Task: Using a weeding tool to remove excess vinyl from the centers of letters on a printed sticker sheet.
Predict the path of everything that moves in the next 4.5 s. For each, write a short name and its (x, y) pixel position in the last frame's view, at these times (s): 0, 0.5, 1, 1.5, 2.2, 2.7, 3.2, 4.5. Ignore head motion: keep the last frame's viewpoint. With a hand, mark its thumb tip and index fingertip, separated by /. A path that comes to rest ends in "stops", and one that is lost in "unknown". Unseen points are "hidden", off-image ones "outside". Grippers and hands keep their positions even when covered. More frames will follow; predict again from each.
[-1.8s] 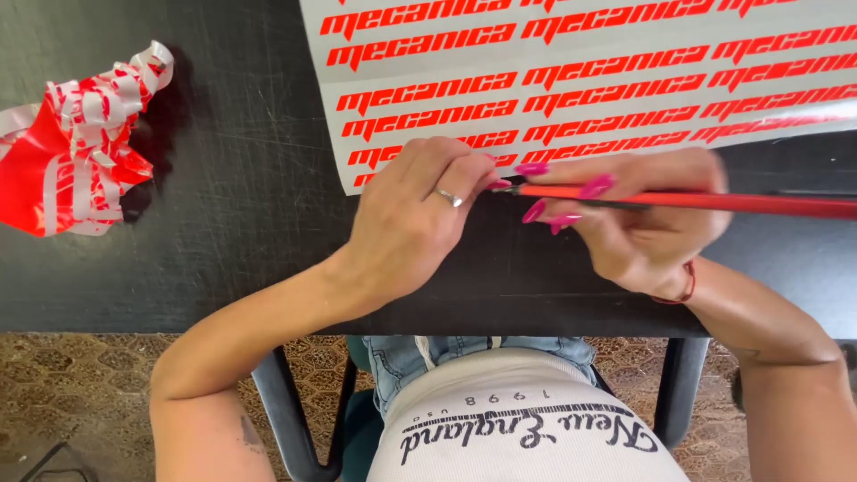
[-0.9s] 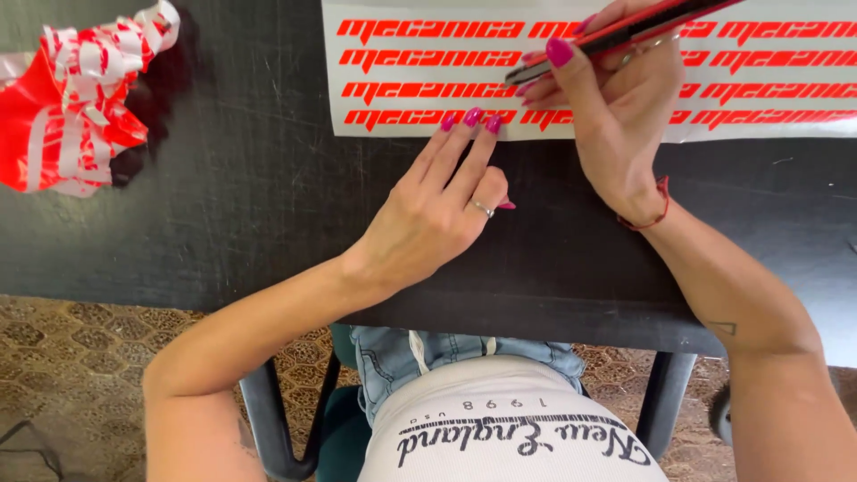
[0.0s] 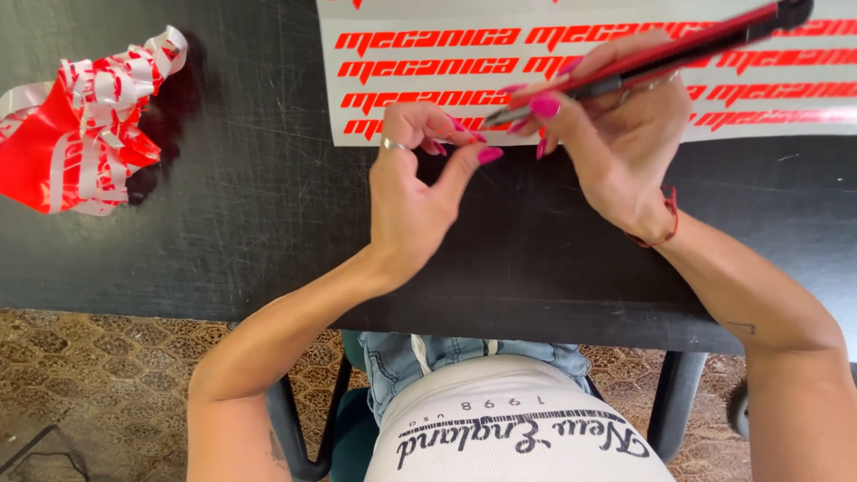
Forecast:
red and black utility knife: (649, 64) (623, 59) (618, 64) stops
left hand: (488, 145)/(451, 132) (483, 194)/(498, 211) (496, 190)/(503, 202) (484, 182)/(502, 203) (496, 182)/(500, 203) (493, 181)/(499, 205) stops
right hand: (534, 86)/(567, 84) (545, 71)/(580, 68) (544, 73)/(576, 69) (545, 71)/(574, 77) (539, 73)/(571, 75) stops

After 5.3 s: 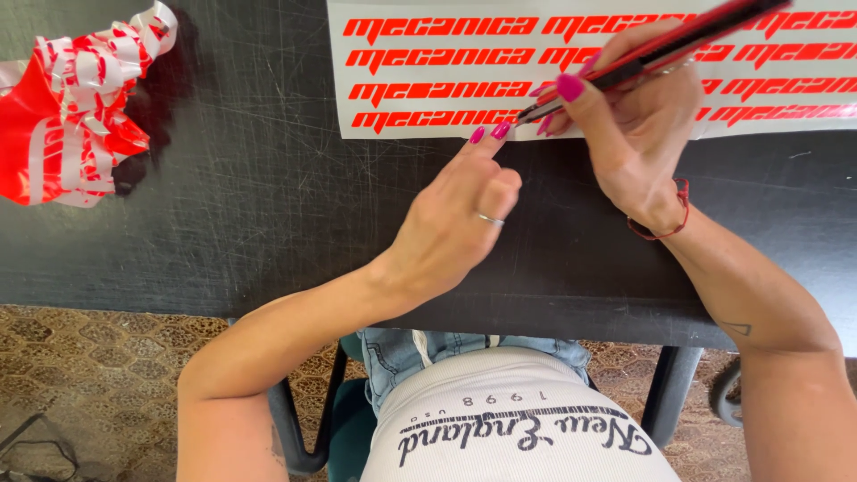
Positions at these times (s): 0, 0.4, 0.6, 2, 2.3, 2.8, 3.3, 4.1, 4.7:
red and black utility knife: (653, 56) (648, 194) (720, 96) outside outside outside outside outside outside
left hand: (495, 180)/(508, 187) (492, 164)/(486, 153) (438, 154)/(440, 151) (449, 148)/(441, 149) (451, 146)/(442, 152) (452, 143)/(443, 152) (446, 143)/(445, 150) (391, 79)/(395, 75) (375, 50)/(381, 55)
right hand: (560, 68)/(598, 73) (545, 171)/(545, 180) (696, 88)/(720, 67) outside/(502, 17) outside/(501, 15) outside/(503, 15) (479, 1)/(497, 23) outside outside

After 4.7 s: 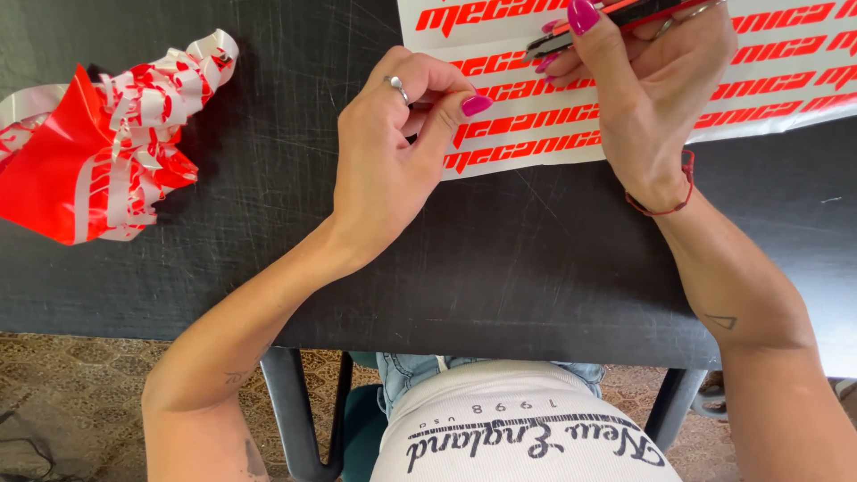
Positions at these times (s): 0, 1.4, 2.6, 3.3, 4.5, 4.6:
red and black utility knife: (632, 12) (650, 4) stops

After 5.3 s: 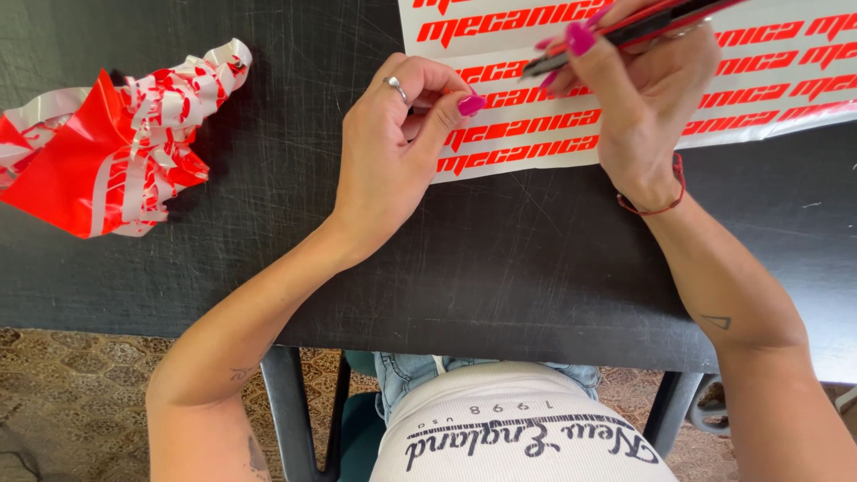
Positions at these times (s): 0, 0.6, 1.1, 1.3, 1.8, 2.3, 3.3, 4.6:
red and black utility knife: (640, 28) (624, 64) (638, 90) (639, 86) (629, 89) (630, 90) (659, 84) (658, 87)
left hand: (466, 96)/(466, 105) (472, 116)/(474, 117) (473, 106)/(471, 114) (472, 105)/(471, 114) (468, 104)/(471, 113) (472, 105)/(470, 113) (480, 108)/(475, 111) (478, 110)/(478, 114)
right hand: (569, 17)/(565, 44) (664, 38)/(666, 66) (576, 88)/(595, 92) (574, 83)/(592, 93) (570, 81)/(579, 100) (571, 81)/(580, 100) (573, 85)/(593, 97) (566, 92)/(582, 104)

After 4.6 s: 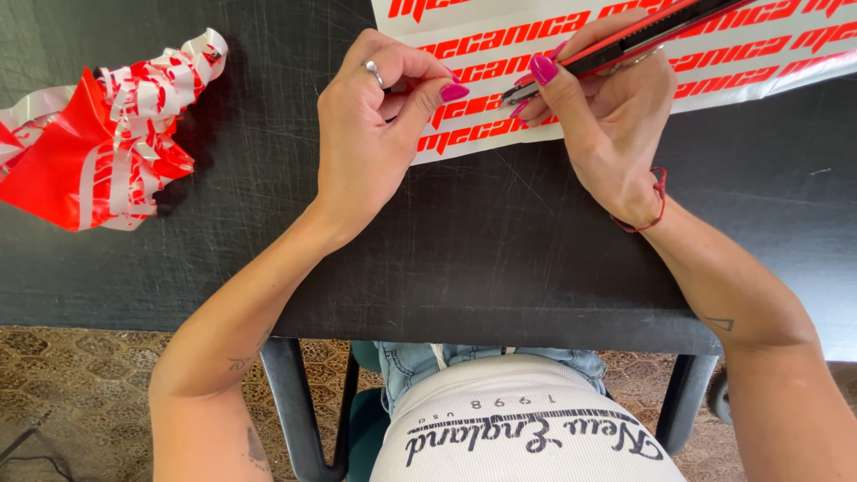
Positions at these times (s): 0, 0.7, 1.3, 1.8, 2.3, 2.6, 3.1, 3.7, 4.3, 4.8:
red and black utility knife: (629, 42) (619, 128) (621, 70) (615, 71) (618, 74) (613, 71) (612, 74) (617, 73) (645, 69) (625, 53)
left hand: (447, 80)/(447, 84) (465, 109)/(469, 102) (453, 95)/(456, 100) (452, 95)/(456, 96) (455, 96)/(460, 97) (454, 95)/(458, 96) (454, 95)/(458, 96) (454, 94)/(457, 99) (464, 106)/(467, 95) (460, 105)/(460, 109)
right hand: (535, 55)/(554, 67) (520, 123)/(534, 113) (541, 79)/(567, 83) (544, 74)/(567, 86) (545, 76)/(557, 111) (545, 79)/(565, 95) (537, 82)/(555, 96) (541, 83)/(564, 89) (544, 89)/(572, 85) (530, 62)/(545, 59)

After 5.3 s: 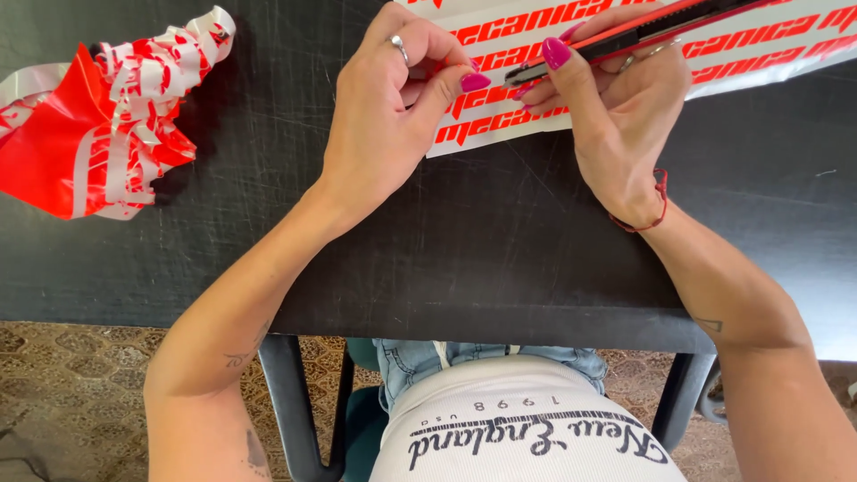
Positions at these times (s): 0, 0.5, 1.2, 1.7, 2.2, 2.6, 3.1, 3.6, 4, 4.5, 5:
red and black utility knife: (636, 32) (637, 34) (639, 40) (671, 32) (668, 30) (662, 26) (679, 19) (691, 104) (560, 58) (600, 31) (602, 28)
white sticker sheet with red lettering: (596, 54) (596, 54) (596, 54) (596, 54) (616, 53) (612, 56) (596, 51) stops
left hand: (467, 67)/(460, 78) (468, 68)/(467, 75) (469, 72)/(464, 79) (476, 105)/(487, 77) (499, 99)/(500, 71) (499, 75)/(513, 72) (416, 54)/(394, 64) (265, 194)/(246, 170) (472, 207)/(438, 194) (469, 185)/(458, 190) (484, 196)/(456, 184)
right hand: (552, 40)/(569, 44) (556, 36)/(569, 45) (558, 43)/(580, 58) (580, 33)/(597, 37) (584, 35)/(601, 39) (577, 31)/(587, 41) (587, 27)/(595, 31) (583, 83)/(606, 69) (557, 26)/(563, 67) (521, 52)/(539, 61) (513, 58)/(535, 67)

